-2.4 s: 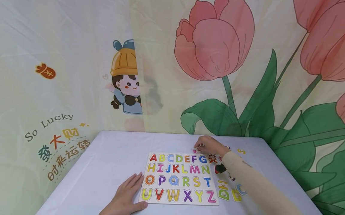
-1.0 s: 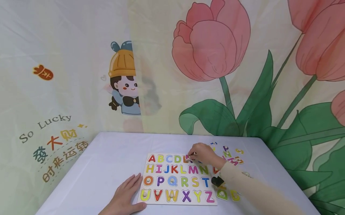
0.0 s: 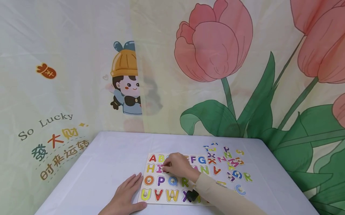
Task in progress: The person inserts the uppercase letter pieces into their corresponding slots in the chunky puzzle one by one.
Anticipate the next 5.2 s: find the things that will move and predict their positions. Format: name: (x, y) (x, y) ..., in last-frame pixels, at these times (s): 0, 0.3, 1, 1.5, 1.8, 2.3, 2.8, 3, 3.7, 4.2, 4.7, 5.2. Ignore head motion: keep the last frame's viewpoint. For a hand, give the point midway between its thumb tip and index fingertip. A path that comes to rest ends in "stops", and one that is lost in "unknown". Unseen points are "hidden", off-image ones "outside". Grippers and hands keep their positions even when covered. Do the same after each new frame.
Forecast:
blue letter T piece: (206, 147) (206, 147) (206, 147) (206, 147) (206, 147) (206, 146) (205, 147) (205, 150) (207, 174) (206, 181) stops
right hand: (160, 169) (158, 169) (155, 170) (163, 164) (190, 152) (206, 148) (205, 148) (205, 152) (205, 175) (203, 182) (203, 183) (205, 175)

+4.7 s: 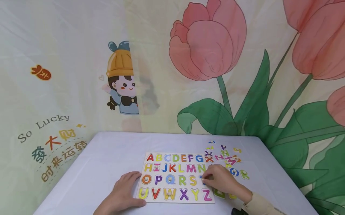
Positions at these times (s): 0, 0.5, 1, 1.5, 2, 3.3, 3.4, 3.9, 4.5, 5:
purple letter X piece: (208, 153) (208, 153) (208, 153) (208, 153) (208, 150) (193, 163) (191, 168) (184, 188) (184, 194) (183, 194)
right hand: (200, 181) (202, 173) (209, 155) (208, 154) (207, 152) (191, 164) (190, 168) (183, 189) (180, 196) (183, 189)

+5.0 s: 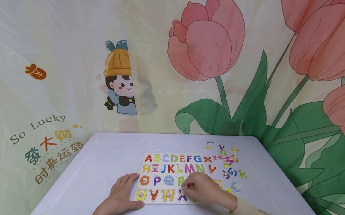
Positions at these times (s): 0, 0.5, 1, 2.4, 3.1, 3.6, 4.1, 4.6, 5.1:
red letter K piece: (208, 159) (207, 159) (207, 159) (173, 168) stops
right hand: (182, 190) (205, 161) (206, 159) (171, 167) (167, 168) (168, 167) (199, 149) (207, 148) (207, 149)

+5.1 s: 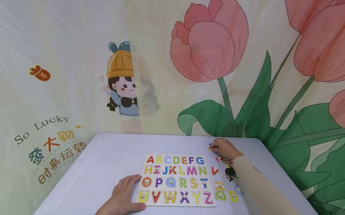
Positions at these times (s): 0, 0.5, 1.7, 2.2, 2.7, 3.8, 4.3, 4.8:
yellow-green letter L piece: (210, 149) (205, 150) (180, 170) stops
right hand: (210, 151) (204, 151) (177, 171) (177, 172) (178, 172) (211, 144) stops

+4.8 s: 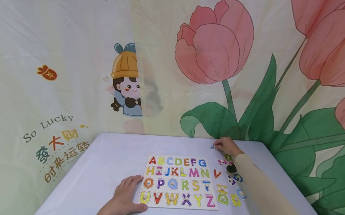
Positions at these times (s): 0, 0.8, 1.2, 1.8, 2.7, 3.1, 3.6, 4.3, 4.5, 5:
blue letter J piece: (213, 147) (195, 157) (181, 163) (168, 171) stops
green letter N piece: (228, 158) (228, 158) (228, 158) (228, 158) (228, 158) (228, 158) (228, 158) (227, 158) (226, 157) (214, 164)
right hand: (213, 147) (195, 158) (179, 166) (166, 171) (165, 173) (184, 162) (225, 154) (227, 158) (227, 157) (214, 164)

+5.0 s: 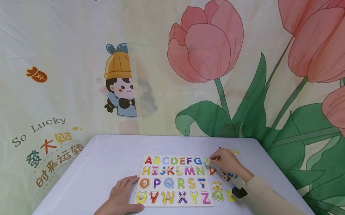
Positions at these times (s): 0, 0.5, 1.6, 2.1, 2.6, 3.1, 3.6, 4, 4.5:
green letter N piece: (209, 161) (200, 170) stops
purple letter P piece: (221, 149) (221, 149) (221, 149) (221, 149) (222, 149) (221, 149) (211, 149) (189, 159) (165, 174)
right hand: (209, 162) (199, 171) (198, 172) (204, 162) (221, 148) (221, 150) (210, 150) (188, 160) (164, 173)

